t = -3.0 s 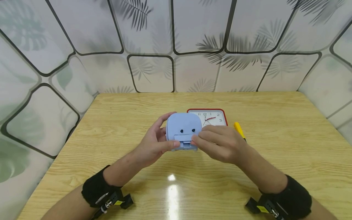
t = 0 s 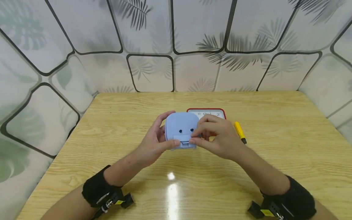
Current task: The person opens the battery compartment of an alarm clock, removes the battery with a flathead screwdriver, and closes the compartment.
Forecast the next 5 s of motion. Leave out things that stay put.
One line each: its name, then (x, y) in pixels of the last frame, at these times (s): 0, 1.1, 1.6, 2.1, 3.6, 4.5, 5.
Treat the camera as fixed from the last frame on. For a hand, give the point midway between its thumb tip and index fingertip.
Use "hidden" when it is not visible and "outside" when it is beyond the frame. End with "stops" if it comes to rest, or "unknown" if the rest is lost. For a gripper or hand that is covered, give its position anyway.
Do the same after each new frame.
light blue alarm clock: (183, 130) (184, 135) (188, 131) (183, 136) (167, 124) (144, 120) (140, 123)
light blue battery cover: (184, 139) (186, 145) (194, 142) (192, 145) hidden hidden hidden
left hand: (177, 126) (178, 129) (179, 121) (182, 133) (167, 121) (145, 120) (142, 126)
right hand: (192, 141) (190, 150) (194, 142) (187, 136) (196, 126) (215, 120) (214, 122)

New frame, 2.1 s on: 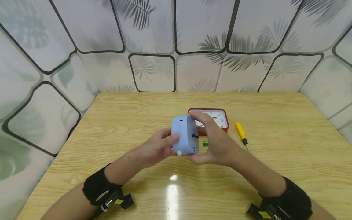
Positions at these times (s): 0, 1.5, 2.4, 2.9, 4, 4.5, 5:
light blue alarm clock: (185, 135) (169, 124) (146, 119) (142, 122) (139, 124) stops
red alarm clock with black back: (208, 122) (208, 122) (208, 122) (208, 121) (207, 122) (206, 118) (203, 117)
left hand: (184, 133) (169, 121) (147, 119) (143, 125) (143, 121) (149, 111) (168, 122)
right hand: (189, 136) (198, 126) (216, 120) (215, 122) (214, 122) (214, 119) (211, 118)

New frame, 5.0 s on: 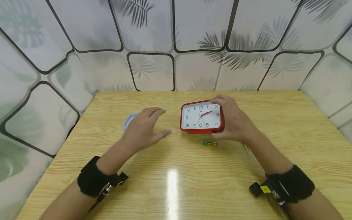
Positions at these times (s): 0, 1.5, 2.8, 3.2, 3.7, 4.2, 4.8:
red alarm clock with black back: (202, 117) (187, 131) (179, 126) (183, 122) (185, 122) (183, 122) (188, 129)
black battery cover: hidden hidden (183, 141) (181, 136) (182, 135) (181, 132) (188, 136)
left hand: (167, 122) (179, 133) (179, 135) (165, 121) (168, 115) (168, 114) (175, 121)
right hand: (210, 117) (196, 129) (196, 129) (200, 128) (198, 130) (198, 134) (196, 137)

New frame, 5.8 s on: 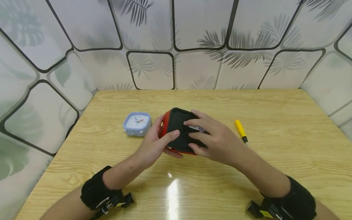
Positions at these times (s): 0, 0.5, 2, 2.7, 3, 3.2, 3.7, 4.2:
red alarm clock with black back: (187, 131) (186, 130) (187, 131) (186, 129) (182, 125) (181, 123) stops
black battery cover: (189, 137) (188, 135) (189, 129) (206, 117) (208, 112) (210, 111) (215, 109) (217, 123)
red battery: hidden hidden (188, 136) (186, 134) (182, 130) (181, 128) stops
left hand: (177, 122) (175, 122) (175, 121) (172, 120) (167, 117) (166, 115) stops
right hand: (190, 141) (187, 138) (191, 132) (207, 119) (213, 113) (215, 111) (218, 110) (219, 123)

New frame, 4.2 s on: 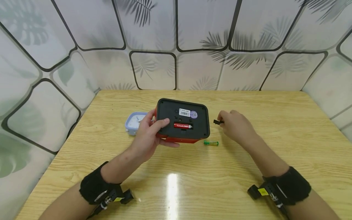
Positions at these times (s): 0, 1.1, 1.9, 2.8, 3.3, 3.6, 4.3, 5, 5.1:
black battery cover: (219, 122) (223, 134) stops
yellow-handled screwdriver: hidden (244, 139) (238, 125) (224, 110) (216, 115) (214, 119) (219, 114) (221, 111) (221, 111)
right hand: (220, 123) (234, 122) (232, 113) (229, 98) (218, 109) (211, 116) (219, 109) (223, 105) (223, 105)

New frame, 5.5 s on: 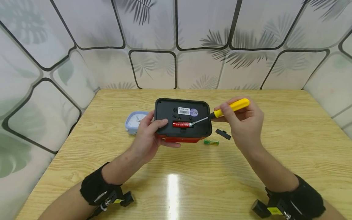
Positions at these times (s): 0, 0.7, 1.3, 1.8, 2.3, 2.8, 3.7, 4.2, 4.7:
yellow-handled screwdriver: (221, 112) (220, 113) (219, 115) (221, 113) (219, 112) (218, 112) (220, 115) (218, 119) (220, 113)
right hand: (223, 106) (221, 108) (220, 109) (222, 108) (224, 103) (223, 103) (221, 110) (216, 114) (221, 108)

